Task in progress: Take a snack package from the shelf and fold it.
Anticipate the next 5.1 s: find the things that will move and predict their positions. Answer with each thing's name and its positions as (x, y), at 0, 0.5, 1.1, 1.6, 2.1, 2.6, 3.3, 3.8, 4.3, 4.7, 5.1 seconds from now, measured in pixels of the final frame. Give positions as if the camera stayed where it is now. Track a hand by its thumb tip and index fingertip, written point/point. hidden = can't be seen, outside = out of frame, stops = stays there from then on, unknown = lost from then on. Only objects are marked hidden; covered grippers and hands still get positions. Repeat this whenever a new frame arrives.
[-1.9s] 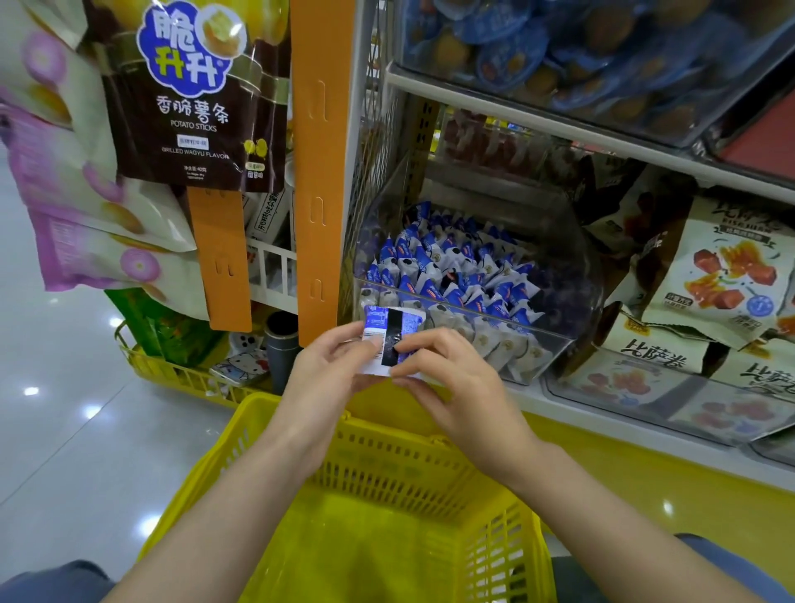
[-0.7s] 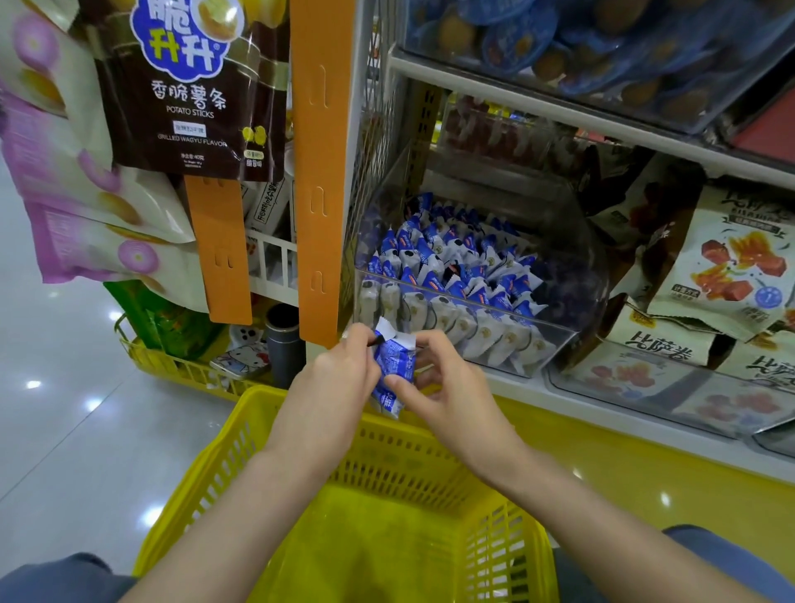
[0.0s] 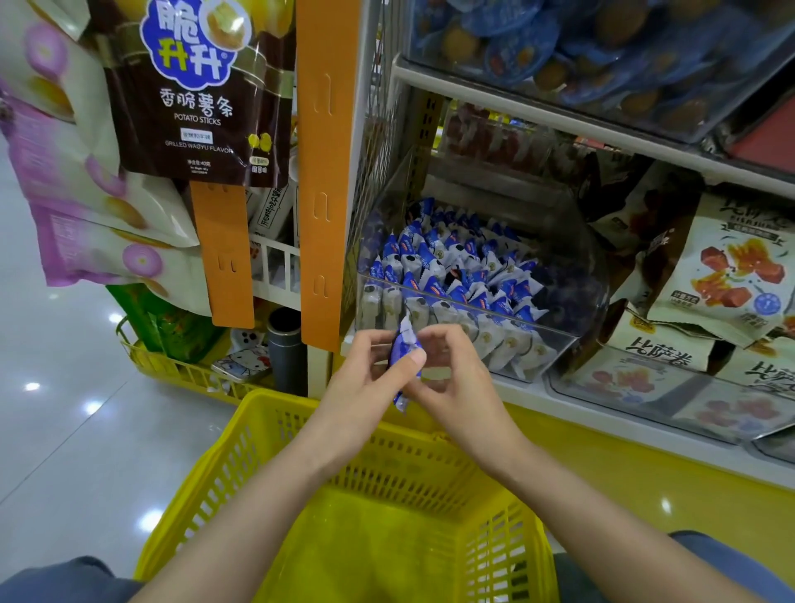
blue and white cookie packet: (404, 358) (394, 374) (384, 338) (372, 309) (373, 304) (362, 319) (443, 256) (450, 253) (447, 266) hidden hidden
blue and white cookie packet: hidden hidden hidden hidden (451, 259) (379, 307) (344, 321) (336, 298) (351, 303) (368, 326) (399, 364)
left hand: (418, 348)/(413, 333) (397, 331)/(416, 345) (396, 335)/(402, 327) (378, 304)/(376, 289) (380, 296)/(370, 275) (352, 284)/(386, 296) (377, 300)/(386, 285) (365, 285)/(365, 266) (377, 287)/(373, 268) (388, 306)/(387, 290) (406, 329)/(407, 327)
right hand: (390, 371)/(408, 338) (405, 347)/(402, 346) (400, 364)/(403, 339) (461, 237)/(464, 231) (450, 265)/(467, 264) (407, 284)/(407, 284) (451, 244)/(449, 264) (451, 256)/(460, 260) (439, 264)/(460, 272) (441, 221)/(435, 227) (410, 325)/(403, 331)

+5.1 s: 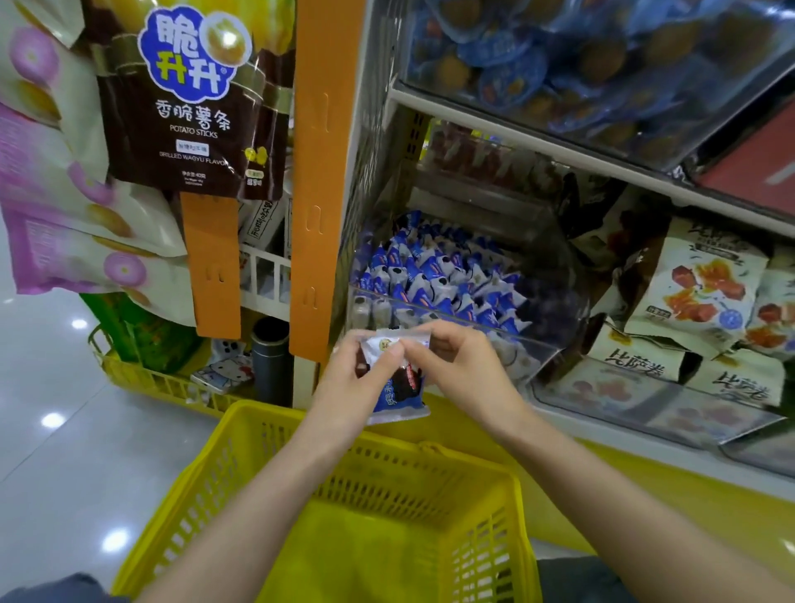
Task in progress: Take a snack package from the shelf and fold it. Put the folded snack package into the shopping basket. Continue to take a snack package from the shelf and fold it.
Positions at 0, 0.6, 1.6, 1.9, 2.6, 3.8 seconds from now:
blue and white cookie packet: (395, 377) (423, 404) (385, 578) (378, 589) (380, 599) (380, 599)
left hand: (399, 341)/(398, 339) (409, 396)/(405, 382) (377, 593)/(366, 577) (366, 594)/(353, 581) (435, 357)/(430, 336) (420, 298)/(408, 304)
right hand: (402, 337)/(394, 343) (425, 370)/(424, 375) (520, 500)/(519, 475) (520, 497)/(520, 472) (515, 411)/(504, 393) (458, 281)/(468, 284)

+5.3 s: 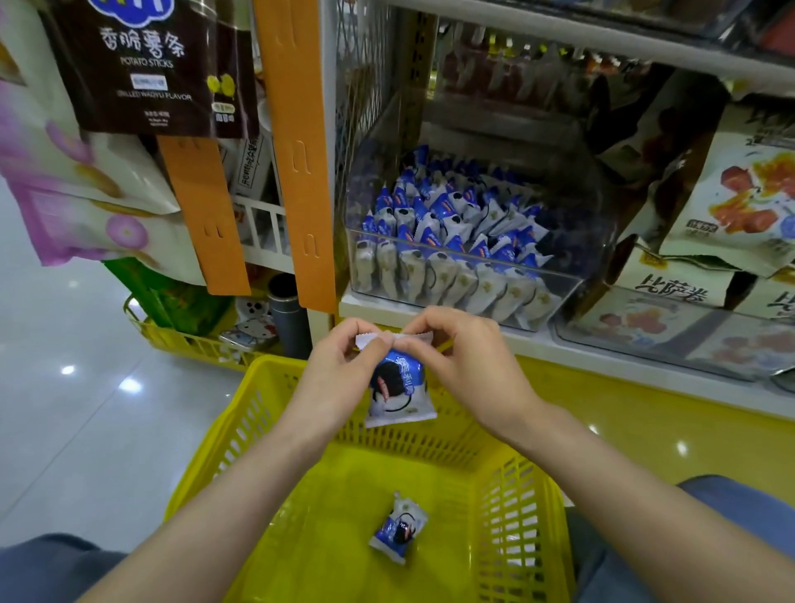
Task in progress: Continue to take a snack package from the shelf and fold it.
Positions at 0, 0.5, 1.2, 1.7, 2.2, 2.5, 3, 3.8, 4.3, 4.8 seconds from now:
blue and white cookie packet: (396, 379) (391, 344) (418, 347) (378, 318) (409, 334) (406, 342) (399, 353) (394, 338) (416, 314) (398, 245)
left hand: (390, 329)/(389, 343) (355, 318)/(362, 336) (368, 332)/(374, 343) (368, 319)/(366, 299) (406, 347)/(399, 319) (391, 350)/(394, 320) (387, 332)/(378, 311) (367, 317)/(371, 336) (416, 300)/(420, 303) (396, 242)/(394, 228)
right hand: (389, 338)/(395, 344) (412, 383)/(412, 353) (422, 320)/(421, 321) (401, 340)/(401, 321) (408, 329)/(413, 324) (395, 345)/(409, 323) (382, 360)/(399, 336) (364, 376)/(389, 300) (436, 288)/(431, 302) (497, 208)/(497, 202)

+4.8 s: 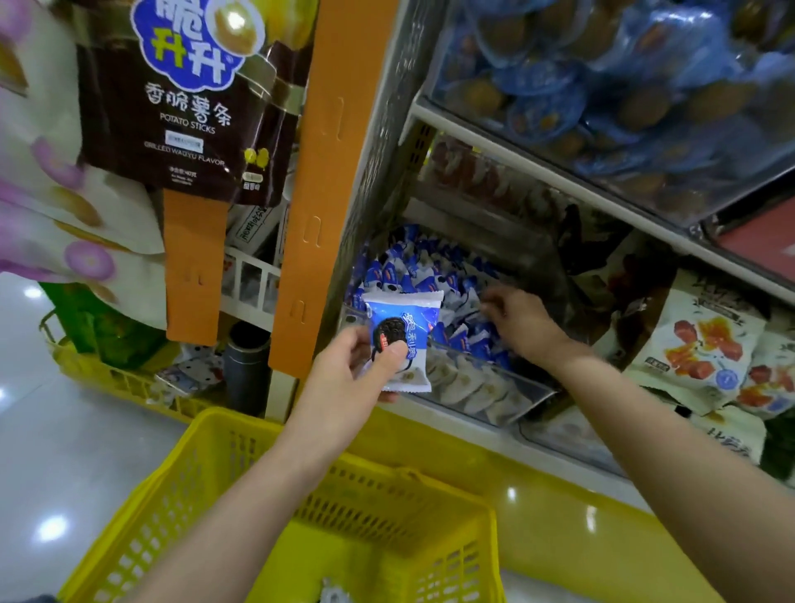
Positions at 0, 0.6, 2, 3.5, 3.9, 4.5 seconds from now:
blue and white cookie packet: (400, 339) (390, 333) (469, 300) hidden hidden hidden
blue and white cookie packet: hidden (474, 312) (382, 377) (403, 405) (397, 463) (406, 406)
left hand: (400, 338)/(398, 322) (387, 325)/(385, 314) (397, 358)/(396, 346) (417, 403)/(414, 371) (402, 406)/(401, 425) (381, 400)/(385, 399)
right hand: (480, 302)/(479, 294) (473, 310)/(474, 299) (471, 295)/(479, 291) (424, 362)/(416, 364) (404, 418)/(403, 427) (434, 415)/(429, 424)

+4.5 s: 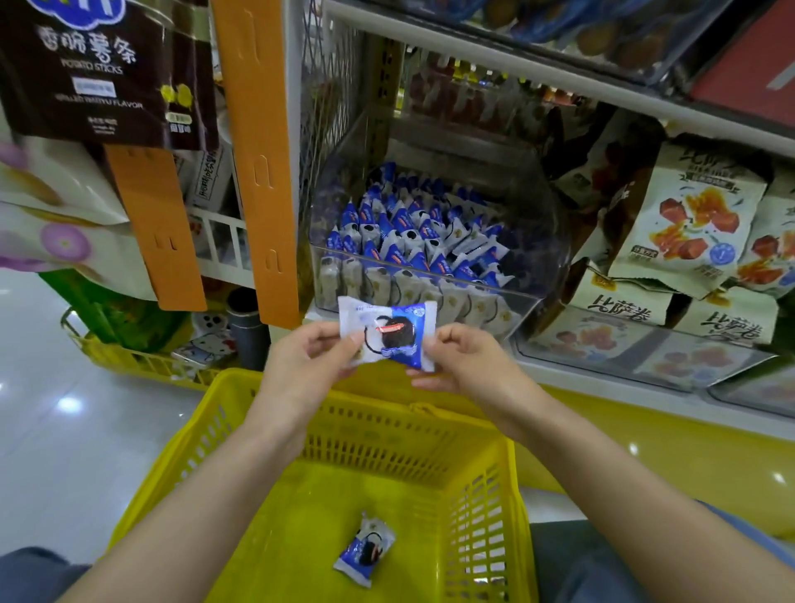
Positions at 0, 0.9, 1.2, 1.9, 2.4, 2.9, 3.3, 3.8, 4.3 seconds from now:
blue and white cookie packet: (388, 333) (382, 396) (390, 326) (388, 338) (388, 350) (378, 375) (400, 349) (387, 376) (378, 320)
left hand: (361, 330)/(365, 329) (375, 342)/(382, 356) (345, 321)/(361, 343) (376, 331)/(379, 310) (366, 348)/(387, 342) (370, 342)/(360, 360) (384, 332)/(394, 344) (371, 325)/(389, 350) (370, 318)/(376, 310)
right hand: (418, 338)/(414, 347) (374, 356)/(378, 356) (413, 312)/(413, 316) (391, 332)/(371, 331) (379, 346)/(391, 330) (360, 379)/(380, 348) (361, 375)/(406, 323) (383, 342)/(394, 350) (384, 354)/(379, 336)

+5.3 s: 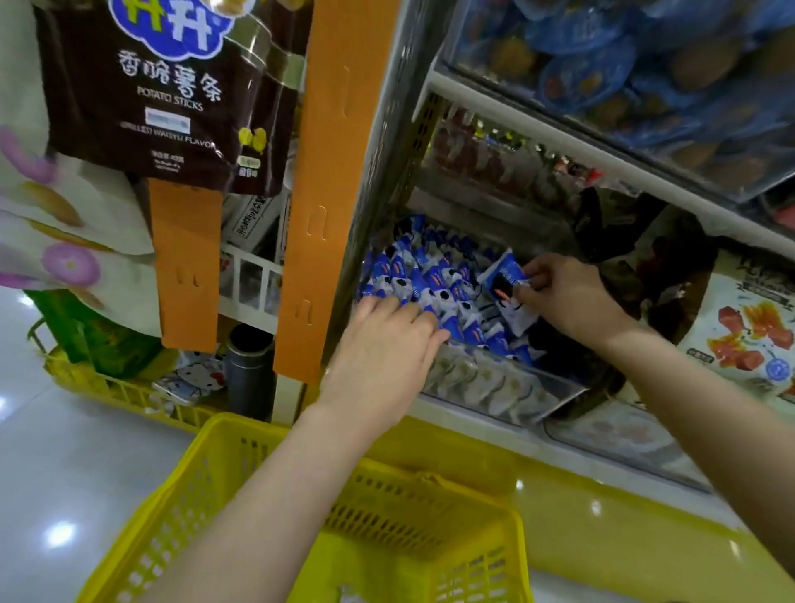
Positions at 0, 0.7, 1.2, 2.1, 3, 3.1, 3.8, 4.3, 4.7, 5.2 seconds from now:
blue and white cookie packet: (509, 291) (499, 306) hidden hidden hidden hidden hidden hidden hidden hidden
blue and white cookie packet: hidden hidden (510, 310) (464, 416) (438, 428) (428, 427) (424, 504) (443, 441) (418, 417) (426, 421)
left hand: (443, 325)/(425, 336) (442, 328)/(427, 333) (443, 321)/(433, 322) (438, 373)/(449, 400) (438, 449)/(426, 435) (408, 426)/(398, 414) (417, 432)/(431, 451) (415, 430)/(409, 440) (397, 384)/(424, 404) (403, 413)/(415, 401)
right hand: (512, 283)/(523, 265) (490, 290)/(486, 293) (503, 325)/(512, 321) (465, 403)/(481, 385) (476, 405)/(480, 419) (457, 435)/(464, 432) (421, 441)/(433, 453) (461, 414)/(459, 417) (431, 464)/(428, 459) (440, 429)/(414, 431)

